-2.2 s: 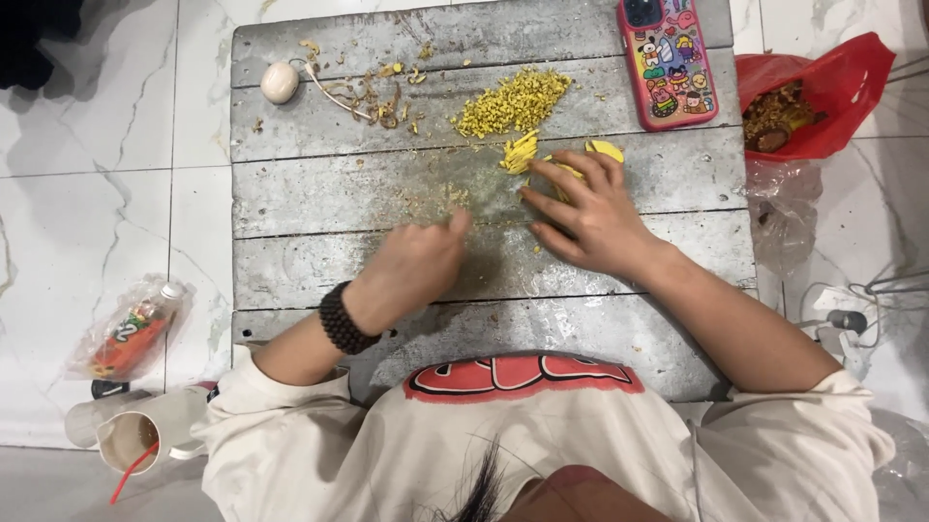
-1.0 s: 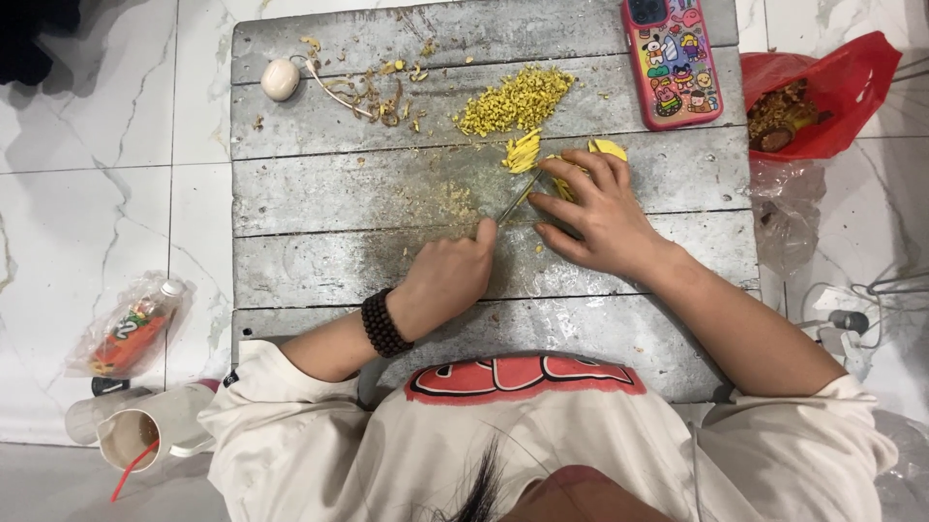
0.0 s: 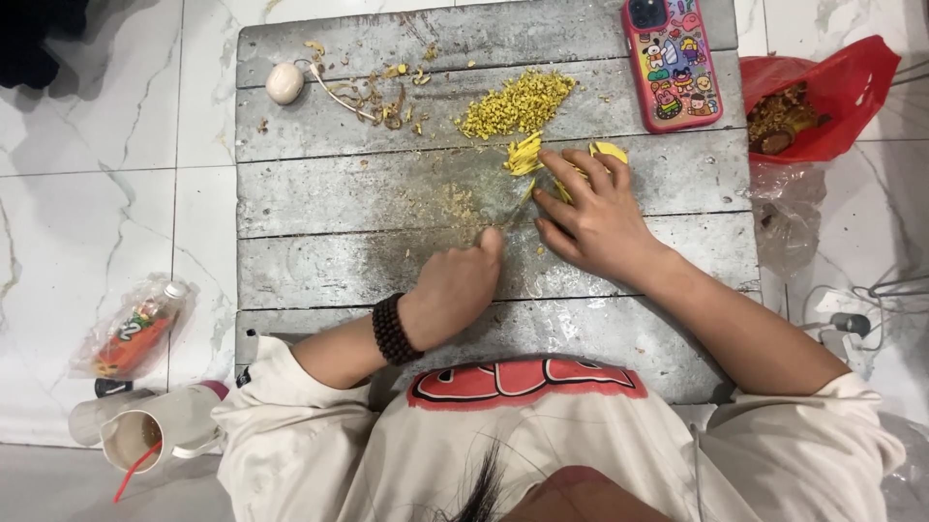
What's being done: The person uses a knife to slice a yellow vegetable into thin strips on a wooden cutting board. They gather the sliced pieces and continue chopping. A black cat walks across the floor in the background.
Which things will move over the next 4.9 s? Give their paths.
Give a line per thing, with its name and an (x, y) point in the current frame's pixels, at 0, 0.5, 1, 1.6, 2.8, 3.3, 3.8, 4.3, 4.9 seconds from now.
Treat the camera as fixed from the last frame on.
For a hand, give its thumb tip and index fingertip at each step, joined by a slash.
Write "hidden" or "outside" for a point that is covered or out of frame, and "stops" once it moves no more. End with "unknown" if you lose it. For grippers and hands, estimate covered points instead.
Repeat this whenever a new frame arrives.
small kitchen knife: (512, 212) (510, 222) (511, 215) (511, 211) (497, 198) (498, 202) (503, 212) (508, 202) (494, 199)
left hand: (481, 259)/(484, 257) (473, 274)/(471, 270) (476, 264)/(474, 257) (469, 266)/(470, 252) (449, 238)/(455, 232) (447, 238)/(454, 235) (450, 245)/(459, 242) (459, 241)/(468, 233) (447, 243)/(455, 236)

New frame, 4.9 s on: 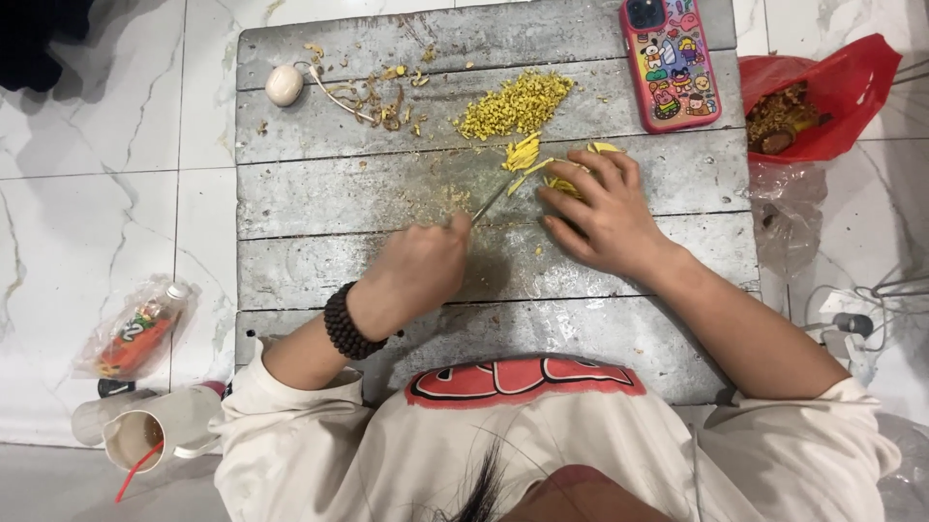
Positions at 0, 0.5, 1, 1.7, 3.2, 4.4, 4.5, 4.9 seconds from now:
small kitchen knife: (492, 200) (501, 197) (497, 203) (492, 210) (510, 193) (499, 196) stops
left hand: (445, 245)/(453, 237) (451, 244)/(459, 235) (452, 246)/(459, 243) (438, 258)/(448, 252) (467, 244)/(471, 236) (459, 228)/(456, 237) stops
right hand: (543, 218)/(539, 194) (532, 231)/(527, 200) (526, 233)/(520, 195) (525, 230)/(520, 196) (543, 215)/(542, 200) (575, 182)/(571, 163) (573, 183)/(571, 166) (563, 195)/(559, 172)

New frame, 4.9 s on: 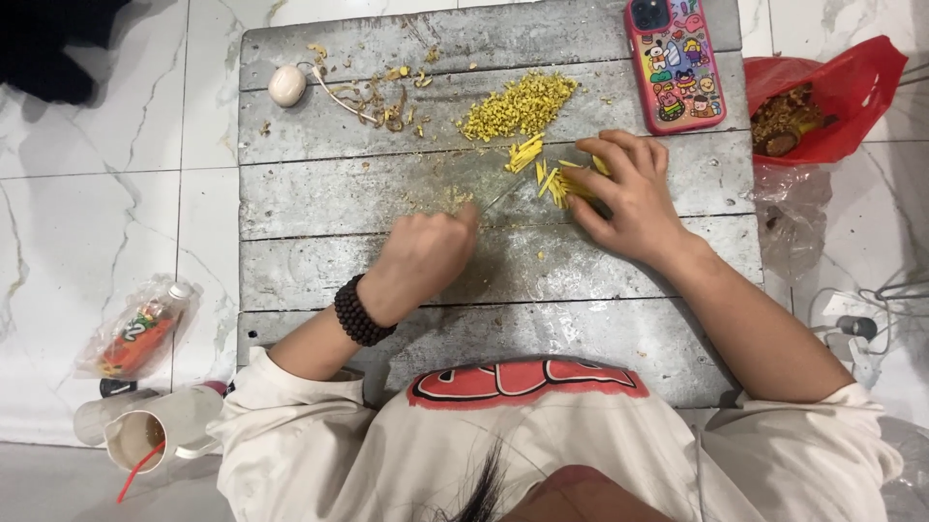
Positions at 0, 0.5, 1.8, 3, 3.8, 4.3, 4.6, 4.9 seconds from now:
left hand: (456, 230)/(460, 230) (465, 229)/(461, 233) (466, 251)/(468, 236) (469, 258)/(472, 241) (467, 252)/(472, 237) (459, 234)/(464, 226) (460, 228)/(464, 224) (461, 237)/(464, 235)
right hand: (565, 195)/(561, 173) (539, 226)/(532, 190) (533, 232)/(531, 201) (534, 231)/(535, 197) (549, 209)/(550, 188) stops

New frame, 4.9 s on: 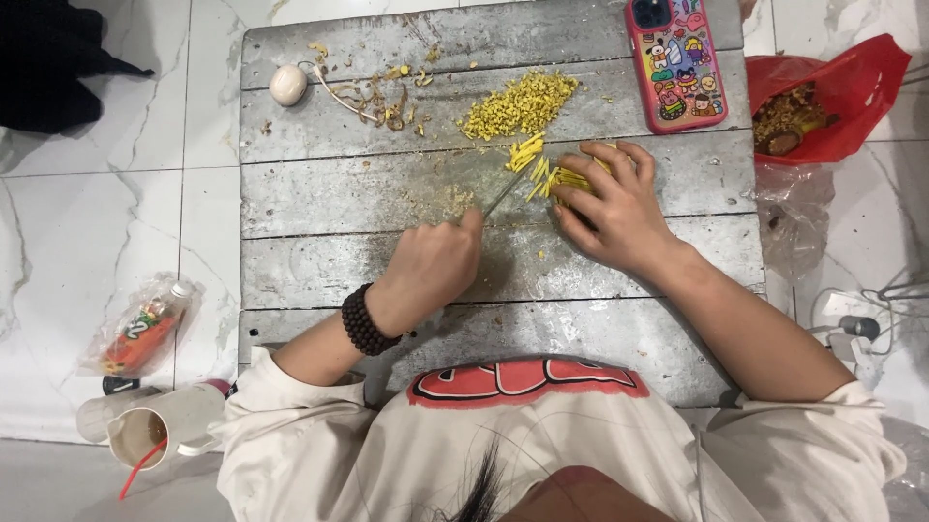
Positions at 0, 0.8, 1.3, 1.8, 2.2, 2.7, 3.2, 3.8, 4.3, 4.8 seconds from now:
left hand: (462, 237)/(464, 235) (468, 244)/(469, 238) (463, 228)/(468, 224) (458, 230)/(463, 226) (454, 229)/(459, 232) (466, 221)/(469, 223) (463, 226)/(472, 223) (456, 237)/(464, 236) (459, 254)/(459, 256) (466, 247)/(468, 223)
right hand: (554, 203)/(553, 192) (545, 214)/(545, 186) (545, 214)/(544, 185) (545, 216)/(543, 187) (545, 214)/(545, 186) (544, 215)/(543, 186) (529, 226)/(530, 184) (533, 223)/(532, 186) (533, 223)/(531, 186) (538, 210)/(534, 179)

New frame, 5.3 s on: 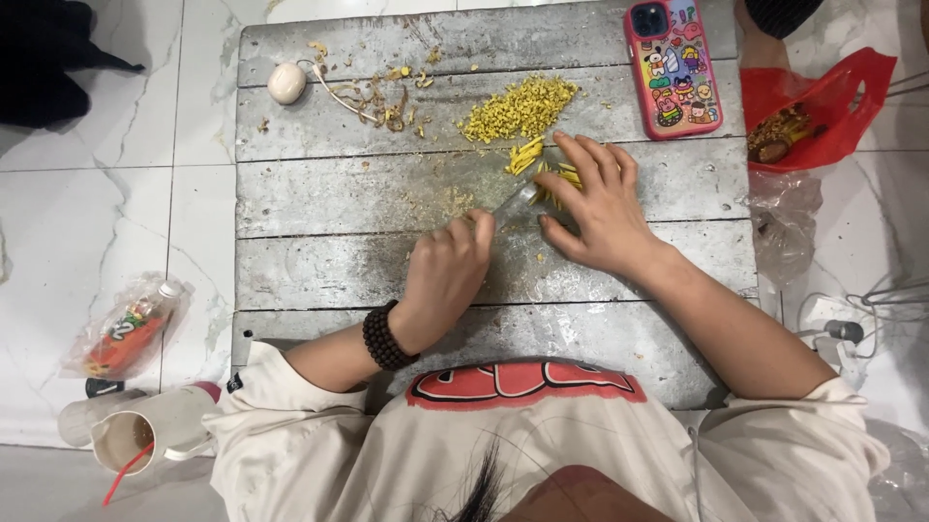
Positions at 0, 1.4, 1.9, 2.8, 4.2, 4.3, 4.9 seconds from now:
small kitchen knife: (512, 200) (509, 209) (510, 203) (512, 194) (526, 180) stops
left hand: (471, 232)/(468, 217) (472, 248)/(460, 255) (476, 245)/(465, 246) (470, 248)/(477, 229) (475, 233)/(514, 185) stops

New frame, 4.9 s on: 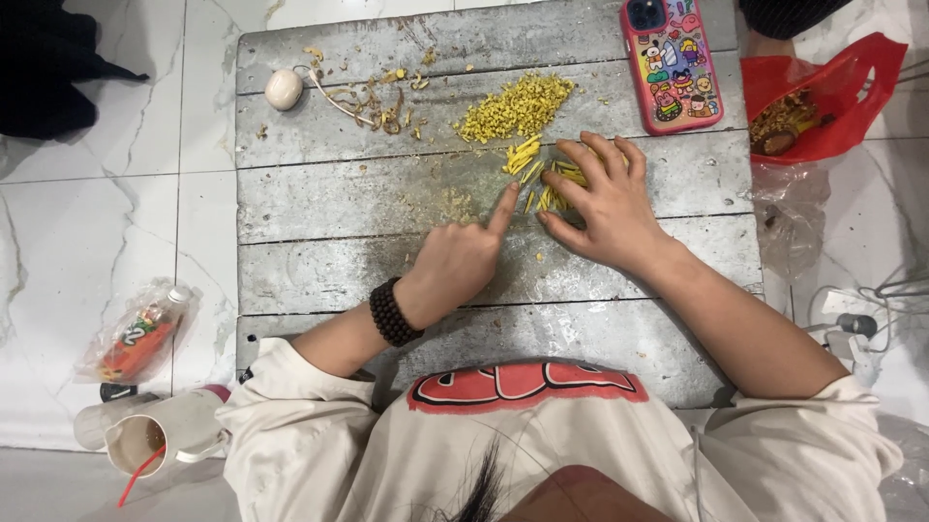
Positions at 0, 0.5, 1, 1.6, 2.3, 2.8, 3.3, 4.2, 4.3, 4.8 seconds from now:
small kitchen knife: (523, 178) (524, 183) (511, 200) (503, 175) (520, 192) (509, 188) (502, 184) (516, 188) (516, 192) (497, 171)
bunch of yellow vegetable strips: (559, 186) (559, 184) (558, 181) (553, 182) (556, 180) (556, 182) (553, 178) (559, 173) (560, 174) (572, 167)
left hand: (478, 233)/(514, 185) (493, 233)/(522, 185) (456, 266)/(491, 212) (452, 214)/(482, 176) (460, 229)/(497, 190) (453, 224)/(486, 184) (447, 226)/(483, 183) (467, 243)/(501, 196) (476, 246)/(507, 198) (441, 222)/(481, 173)
right hand: (540, 212)/(547, 179) (540, 212)/(546, 177) (538, 212)/(544, 177) (535, 222)/(534, 174) (550, 203)/(552, 182) (543, 210)/(543, 174) (541, 214)/(543, 187) (559, 196)/(561, 194) (557, 195)/(560, 193) (547, 205)/(541, 187)

